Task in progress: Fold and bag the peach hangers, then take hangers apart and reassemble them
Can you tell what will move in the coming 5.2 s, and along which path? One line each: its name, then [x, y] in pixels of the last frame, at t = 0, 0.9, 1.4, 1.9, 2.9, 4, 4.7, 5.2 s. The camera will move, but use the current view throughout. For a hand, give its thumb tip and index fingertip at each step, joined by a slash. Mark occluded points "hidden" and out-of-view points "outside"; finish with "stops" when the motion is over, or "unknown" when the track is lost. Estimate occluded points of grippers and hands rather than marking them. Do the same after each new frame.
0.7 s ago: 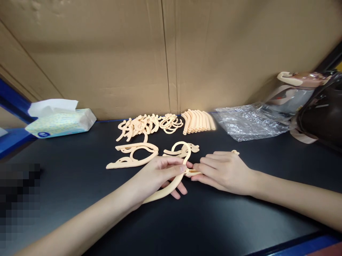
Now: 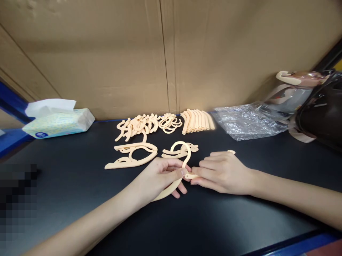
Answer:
peach folding hanger body with hook: [179, 178] [182, 174] [182, 175] [182, 175] [185, 172] [200, 172] [205, 166] [209, 165]
peach hanger arm: [206, 171] [208, 170] [207, 169] [207, 167] [197, 148] [188, 144] [194, 154] [197, 155]
left hand: [195, 169]/[192, 177] [195, 167]/[193, 182] [195, 169]/[191, 182] [196, 170]/[185, 182] [198, 170]/[191, 182] [200, 193]/[198, 192] [184, 177]/[186, 175] [186, 177]/[187, 177]
right hand: [193, 181]/[196, 175] [194, 178]/[198, 175] [193, 178]/[200, 173] [193, 178]/[199, 173] [193, 170]/[193, 163] [199, 159]/[197, 161] [205, 154]/[197, 155] [211, 154]/[202, 155]

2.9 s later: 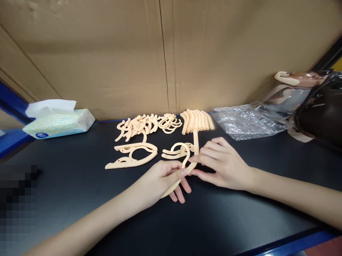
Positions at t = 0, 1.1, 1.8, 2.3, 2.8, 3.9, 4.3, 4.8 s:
peach folding hanger body with hook: [185, 171] [200, 171] [205, 165] [208, 165] [212, 163] [219, 150] [220, 146] [222, 145]
peach hanger arm: [196, 148] [188, 144] [193, 154] [197, 155] [199, 155] [211, 140] [211, 136] [214, 135]
left hand: [197, 169]/[190, 181] [200, 192]/[198, 191] [184, 177]/[186, 174] [185, 176]/[187, 177] [183, 172]/[190, 167] [174, 158]/[173, 161] [170, 162]/[178, 161] [168, 165]/[179, 162]
right hand: [193, 169]/[193, 162] [198, 159]/[197, 160] [204, 154]/[196, 155] [210, 154]/[201, 155] [212, 153]/[206, 153] [209, 165]/[202, 168] [205, 165]/[203, 166] [204, 160]/[200, 158]

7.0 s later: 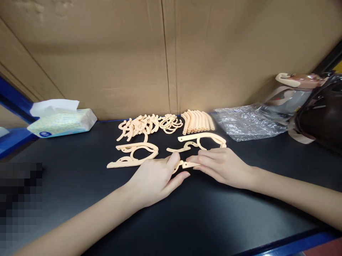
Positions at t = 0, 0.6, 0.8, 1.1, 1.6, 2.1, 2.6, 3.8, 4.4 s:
peach folding hanger body with hook: [210, 149] [211, 150] [211, 150] [211, 153] [209, 155] [210, 155] [210, 156] [207, 155] [203, 158]
peach hanger arm: [201, 135] [200, 137] [201, 138] [200, 141] [200, 144] [200, 144] [200, 145] [198, 142] [193, 149]
peach notched hanger end piece: [175, 168] [178, 172] [179, 172] [180, 174] [181, 175] [182, 174] [182, 176] hidden hidden
left hand: [185, 171]/[175, 172] [186, 174]/[175, 177] [185, 175]/[174, 177] [184, 174]/[173, 177] [182, 174]/[172, 178] [182, 176]/[172, 179] [183, 178]/[171, 181] [183, 180]/[176, 183] [182, 176]/[175, 178]
right hand: [196, 167]/[188, 163] [198, 172]/[187, 163] [197, 173]/[187, 164] [196, 174]/[188, 166] [197, 176]/[187, 171] [195, 176]/[187, 172] [195, 177]/[187, 173] [193, 183]/[191, 171] [202, 149]/[199, 151]

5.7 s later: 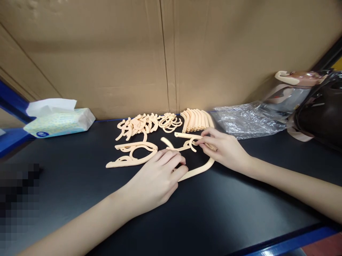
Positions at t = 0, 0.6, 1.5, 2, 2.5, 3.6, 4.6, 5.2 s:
peach folding hanger body with hook: [202, 155] [202, 155] [201, 157] [201, 157] [196, 155] [185, 174] [171, 174] [174, 172]
peach hanger arm: [194, 137] [196, 135] [194, 136] [193, 137] [191, 141] [190, 163] [185, 181] [187, 179]
peach notched hanger end piece: [174, 153] [185, 159] [190, 169] [189, 176] [178, 160] [175, 162] [179, 154] [181, 153]
peach notched hanger end piece: [183, 148] [183, 148] [183, 148] [183, 148] [183, 148] [183, 148] [186, 145] [204, 146]
left hand: [176, 176]/[184, 175] [173, 172]/[182, 176] [183, 186]/[189, 182] [181, 182]/[190, 183] [178, 163]/[180, 161] [179, 165]/[175, 159] [172, 159]/[173, 162] [169, 162]/[179, 159]
right hand: [203, 145]/[198, 146] [204, 144]/[196, 144] [201, 146]/[194, 142] [202, 146]/[193, 143] [199, 151]/[193, 147] [197, 191]/[190, 173] [201, 150]/[195, 151] [215, 149]/[214, 156]

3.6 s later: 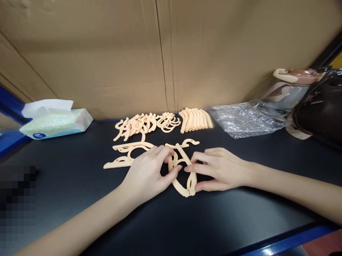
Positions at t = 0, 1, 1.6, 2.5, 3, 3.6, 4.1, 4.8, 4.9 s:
peach folding hanger body with hook: [183, 174] [169, 174] [172, 171] [173, 166] stops
peach hanger arm: [188, 162] [183, 181] [185, 178] [184, 169] [183, 165] stops
peach notched hanger end piece: [173, 162] [177, 154] [179, 153] [180, 148] [178, 145] [178, 146] [178, 147] stops
peach notched hanger end piece: [182, 145] [184, 145] [202, 145] [206, 147] [208, 147] [208, 150] stops
left hand: [177, 165]/[172, 159] [170, 159]/[171, 162] [167, 162]/[177, 159] [182, 173]/[178, 179] [181, 170]/[179, 173] [181, 170]/[185, 169] [181, 172]/[184, 172] stops
right hand: [195, 191]/[187, 172] [199, 150]/[193, 150] [213, 148]/[212, 155] [203, 148]/[205, 152] [202, 150]/[209, 158] [197, 158]/[211, 160] stops

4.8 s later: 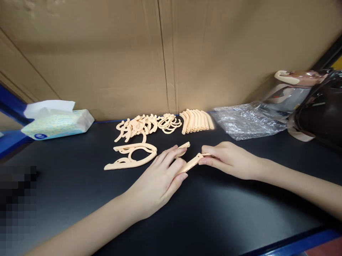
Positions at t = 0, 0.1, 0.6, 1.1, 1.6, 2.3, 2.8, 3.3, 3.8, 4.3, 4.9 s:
peach folding hanger body with hook: [174, 167] [174, 167] [175, 168] [174, 168] [174, 169] [175, 170] [174, 171] [174, 171] [174, 174] stops
peach hanger arm: [186, 168] [186, 168] [187, 169] [186, 170] [186, 170] [187, 171] [187, 172] [184, 175] [187, 181] [189, 186] [187, 188]
peach notched hanger end piece: [181, 150] [181, 150] [184, 152] [182, 152] [183, 153] [184, 154] [184, 155] [183, 154] [181, 153] [178, 151] [173, 150]
peach notched hanger end piece: [209, 154] [210, 155] [209, 158] [208, 157] [208, 159] [208, 162] [210, 163] [209, 167] [206, 162] [202, 161] [194, 165]
left hand: [185, 174]/[185, 176] [184, 174]/[186, 176] [185, 175]/[191, 173] [184, 177]/[190, 170] [185, 177]/[189, 172] [184, 177]/[190, 170] [184, 178]/[191, 171] [184, 179]/[186, 175] [191, 190]/[186, 161] [192, 197]/[185, 161] [193, 199]/[180, 157]
right hand: [199, 160]/[214, 164] [199, 161]/[214, 164] [201, 164]/[211, 163] [200, 163]/[211, 165] [200, 165]/[212, 165] [201, 168]/[210, 163] [200, 169]/[212, 168] [201, 172]/[211, 170] [211, 173]/[210, 176] [212, 173]/[207, 178] [207, 184]/[206, 184]

